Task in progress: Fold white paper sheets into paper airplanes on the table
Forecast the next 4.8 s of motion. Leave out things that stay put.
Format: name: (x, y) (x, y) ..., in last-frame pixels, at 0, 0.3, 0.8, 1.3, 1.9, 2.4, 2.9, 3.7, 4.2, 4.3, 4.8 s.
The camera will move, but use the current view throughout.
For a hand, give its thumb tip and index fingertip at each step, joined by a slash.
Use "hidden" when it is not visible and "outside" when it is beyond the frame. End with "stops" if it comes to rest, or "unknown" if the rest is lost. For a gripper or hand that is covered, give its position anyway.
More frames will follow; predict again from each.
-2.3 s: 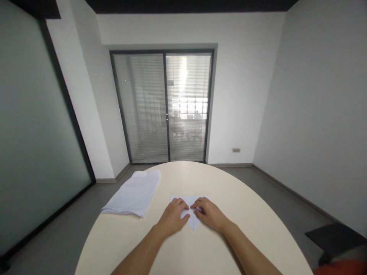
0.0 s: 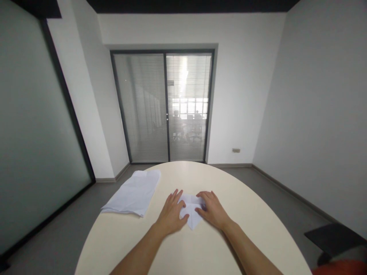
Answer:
folded white paper sheet: (192, 209) (192, 210) (192, 211) (191, 210) (191, 209) (190, 207) (191, 206) (189, 201) (189, 200) (190, 198) (191, 197)
left hand: (186, 216)/(185, 210) (186, 216)/(188, 205) (187, 216)/(191, 203) (187, 216)/(189, 209) (190, 218)/(191, 209) (190, 218)/(191, 207) (192, 226)/(192, 207) (185, 212)/(187, 203) (180, 205)/(182, 206) (180, 203)/(182, 205) (179, 198)/(180, 198)
right hand: (199, 209)/(197, 198) (199, 209)/(194, 197) (198, 210)/(193, 204) (197, 211)/(193, 208) (196, 208)/(193, 209) (193, 212)/(188, 204) (195, 210)/(196, 197) (197, 208)/(193, 203) (199, 203)/(197, 205) (200, 201)/(198, 204) (204, 196)/(200, 192)

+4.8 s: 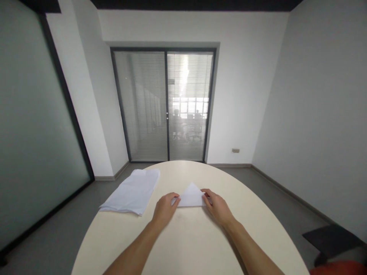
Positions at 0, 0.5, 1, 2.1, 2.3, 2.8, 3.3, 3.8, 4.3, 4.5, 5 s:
folded white paper sheet: (191, 197) (192, 205) (186, 208) (185, 200) (189, 201) (187, 201) (185, 199) (184, 197) stops
left hand: (179, 198)/(180, 198) (178, 199)/(177, 196) (178, 203)/(177, 206) (184, 217)/(187, 208) (185, 223)/(188, 208) (187, 220)/(190, 209) (185, 218)/(189, 208) (186, 212)/(186, 208) (186, 212)/(186, 209) (186, 214)/(189, 209) (189, 221)/(194, 211)
right hand: (204, 196)/(201, 193) (205, 194)/(206, 188) (194, 208)/(190, 202) (191, 226)/(187, 212) (191, 229)/(187, 216) (192, 228)/(190, 211) (192, 219)/(188, 215) (192, 216)/(190, 216) (193, 212)/(193, 214) (196, 208)/(195, 209) (197, 206)/(194, 208)

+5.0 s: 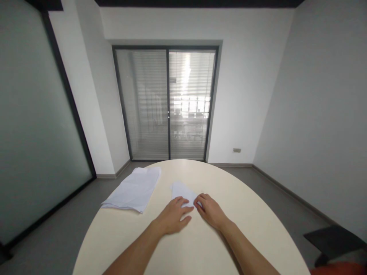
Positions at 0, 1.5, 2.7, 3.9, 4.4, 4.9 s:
folded white paper sheet: (183, 195) (195, 200) stops
left hand: (190, 218)/(194, 209) (184, 208)/(186, 208) (189, 208)/(186, 203) (187, 208)/(183, 202) stops
right hand: (197, 204)/(194, 206) (195, 215)/(188, 216) (198, 206)/(196, 198) (210, 198)/(209, 196) (211, 199)/(206, 191) (208, 199)/(203, 199)

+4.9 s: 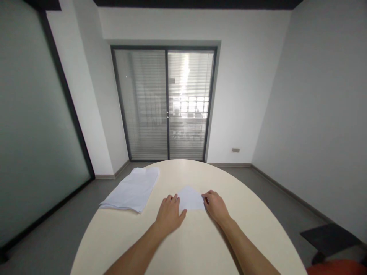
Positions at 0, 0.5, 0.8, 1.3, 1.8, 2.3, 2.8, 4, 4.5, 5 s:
left hand: (185, 209)/(181, 200) (185, 209)/(181, 200) (185, 210)/(181, 201) (185, 210)/(181, 201) (182, 210)/(182, 202) (181, 205)/(180, 205) (180, 202)/(180, 201) (174, 200)/(177, 195) (174, 200)/(182, 200) (177, 201)/(179, 204)
right hand: (206, 198)/(201, 198) (202, 201)/(202, 204) (203, 202)/(204, 205) (197, 209)/(203, 205) (200, 209)/(204, 203) (204, 209)/(205, 204) (209, 201)/(205, 202) (210, 197)/(210, 201) (212, 198)/(208, 191) (206, 197)/(204, 198)

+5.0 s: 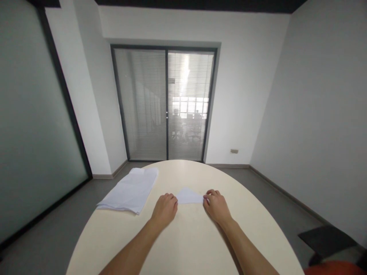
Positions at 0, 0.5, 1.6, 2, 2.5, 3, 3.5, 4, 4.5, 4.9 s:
folded white paper sheet: (189, 197) (187, 197) (186, 198) (187, 198) (189, 202) (195, 208) (188, 198) stops
left hand: (176, 203)/(177, 205) (176, 202)/(176, 204) (176, 204)/(176, 197) (176, 204)/(176, 192) (174, 203)/(179, 204) (181, 210)/(183, 211) (181, 207)/(182, 210) (178, 205)/(182, 203) (176, 203)/(181, 202) (180, 207)/(180, 206)
right hand: (205, 199)/(203, 199) (198, 200)/(198, 204) (197, 203)/(197, 199) (199, 204)/(199, 195) (206, 201)/(200, 200) (206, 201)/(200, 200) (190, 209)/(187, 207) (191, 209)/(188, 208) (189, 215)/(184, 212) (189, 215)/(183, 208)

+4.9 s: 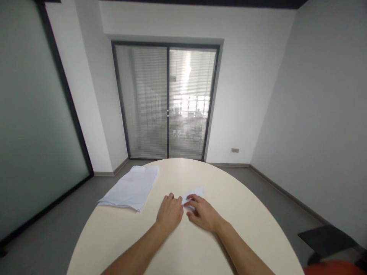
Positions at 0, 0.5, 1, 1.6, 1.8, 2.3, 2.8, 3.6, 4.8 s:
folded white paper sheet: (189, 198) (186, 204) stops
left hand: (181, 205)/(181, 204) (183, 204)/(179, 198) (181, 200)/(173, 196) (181, 204)/(174, 194) (181, 204)/(175, 194) (182, 205)/(176, 193) (180, 203)/(175, 193) (183, 207)/(176, 193) (181, 202)/(178, 188)
right hand: (190, 214)/(184, 206) (190, 223)/(183, 203) (192, 223)/(185, 203) (197, 217)/(188, 209) (197, 214)/(188, 209) (196, 210)/(188, 211) (196, 217)/(190, 220) (196, 216)/(196, 222) (197, 210)/(195, 208)

